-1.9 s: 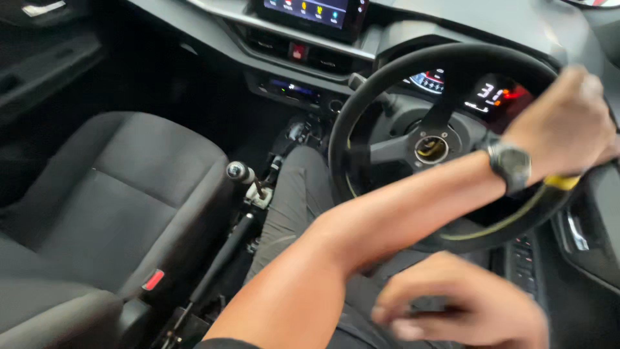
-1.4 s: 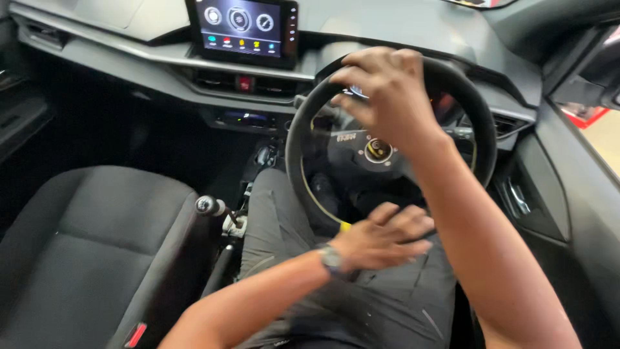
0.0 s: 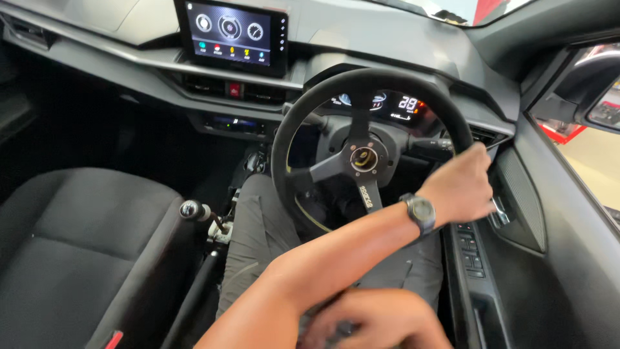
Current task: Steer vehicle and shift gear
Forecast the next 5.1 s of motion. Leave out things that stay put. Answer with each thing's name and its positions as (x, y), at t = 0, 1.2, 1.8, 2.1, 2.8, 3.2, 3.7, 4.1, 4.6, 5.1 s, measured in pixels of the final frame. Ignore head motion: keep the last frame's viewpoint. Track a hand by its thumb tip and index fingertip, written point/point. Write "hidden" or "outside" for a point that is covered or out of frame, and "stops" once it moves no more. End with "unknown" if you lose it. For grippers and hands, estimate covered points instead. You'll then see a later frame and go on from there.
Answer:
left hand: (489, 214)/(475, 204) (383, 262)/(369, 246) (388, 261)/(380, 242) (431, 249)/(452, 231) (511, 141)/(474, 131) (384, 88)/(357, 81) (306, 217)/(303, 211) (357, 272)/(354, 274) (358, 278)/(356, 279) (353, 281)/(351, 286)
right hand: (330, 346)/(301, 348) (447, 141)/(459, 145) (450, 143)/(458, 141) (472, 209)/(443, 192) (367, 227)/(362, 230) (361, 234)/(358, 239) (351, 276)/(340, 264) (398, 244)/(381, 234) (404, 73)/(413, 86) (239, 170)/(257, 163)

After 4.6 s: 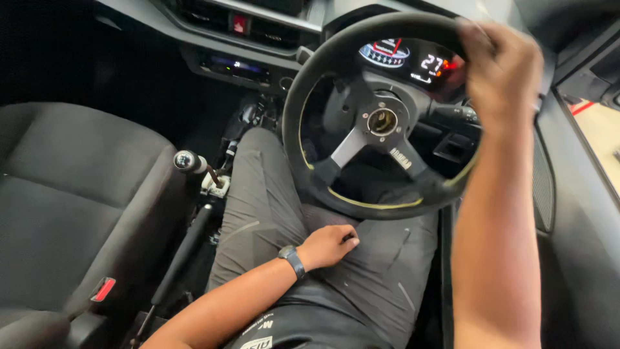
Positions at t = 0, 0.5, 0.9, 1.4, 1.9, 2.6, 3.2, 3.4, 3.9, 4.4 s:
right hand: (459, 26)/(462, 43) (246, 125)/(266, 119) (325, 201)/(320, 187) (502, 108)/(509, 91) (395, 9)/(412, 32) (265, 171)/(278, 168) (334, 215)/(334, 189) (402, 174)/(406, 157) (481, 99)/(516, 69) (483, 98)/(518, 68)

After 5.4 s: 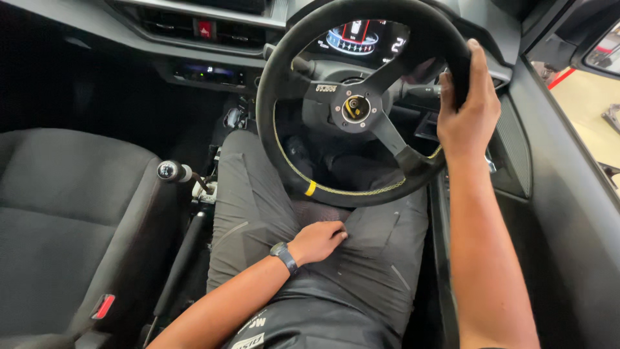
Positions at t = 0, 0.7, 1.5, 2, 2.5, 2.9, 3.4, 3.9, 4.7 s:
left hand: (346, 238)/(342, 242) (346, 238)/(343, 241) (347, 238)/(344, 239) (343, 224)/(338, 226) (345, 239)/(343, 240) (346, 239)/(342, 242) (346, 239)/(345, 239) (351, 245)/(345, 239) (348, 241)/(346, 242)
right hand: (448, 77)/(475, 48) (444, 70)/(466, 37) (376, 190)/(381, 189) (201, 149)/(192, 114) (355, 34)/(373, 28) (448, 73)/(458, 79) (451, 140)/(449, 139) (339, 197)/(302, 206) (394, 11)/(401, 29)

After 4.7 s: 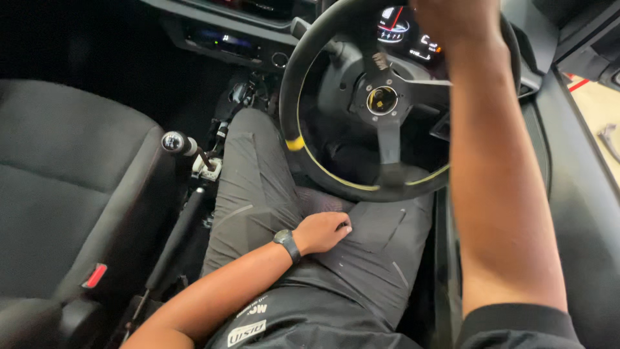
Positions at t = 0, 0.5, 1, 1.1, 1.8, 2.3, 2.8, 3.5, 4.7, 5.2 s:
left hand: (351, 233)/(348, 234) (355, 228)/(349, 226) (292, 115)/(296, 111) (295, 104)/(292, 97) unknown
right hand: outside/(445, 16) (500, 104)/(494, 110) (401, 196)/(392, 190) (405, 192)/(400, 186) (495, 81)/(499, 95) (495, 132)/(480, 133) (496, 129)/(480, 132) (494, 131)/(481, 131) (480, 156)/(468, 152) unknown

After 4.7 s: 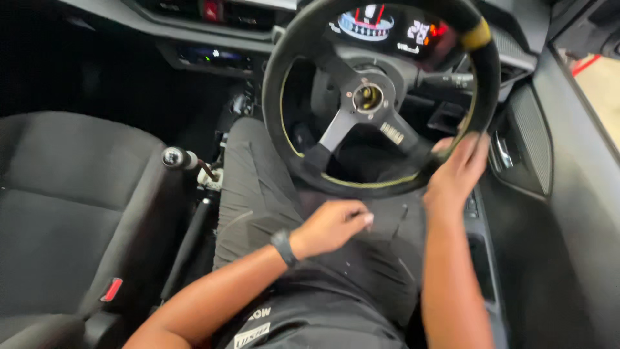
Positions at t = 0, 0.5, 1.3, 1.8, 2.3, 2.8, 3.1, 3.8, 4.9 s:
left hand: (371, 221)/(369, 227) (512, 61)/(460, 76) (281, 114)/(274, 103) (314, 174)/(295, 161) (321, 178)/(319, 171) (326, 185)/(330, 177) (327, 185)/(333, 180) stops

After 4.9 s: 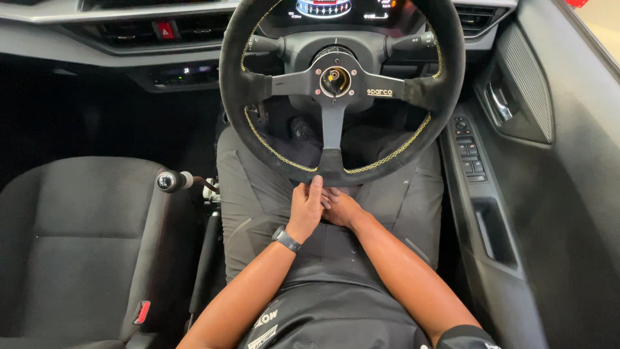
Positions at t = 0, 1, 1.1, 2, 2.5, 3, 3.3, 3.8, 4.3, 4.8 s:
left hand: (323, 179)/(329, 174) (323, 180)/(332, 180) (322, 180)/(333, 181) (323, 179)/(334, 184) (323, 179)/(332, 176) (323, 180)/(333, 181) (323, 179)/(334, 185) (323, 179)/(331, 175) (323, 180)/(334, 195) (322, 179)/(332, 181)

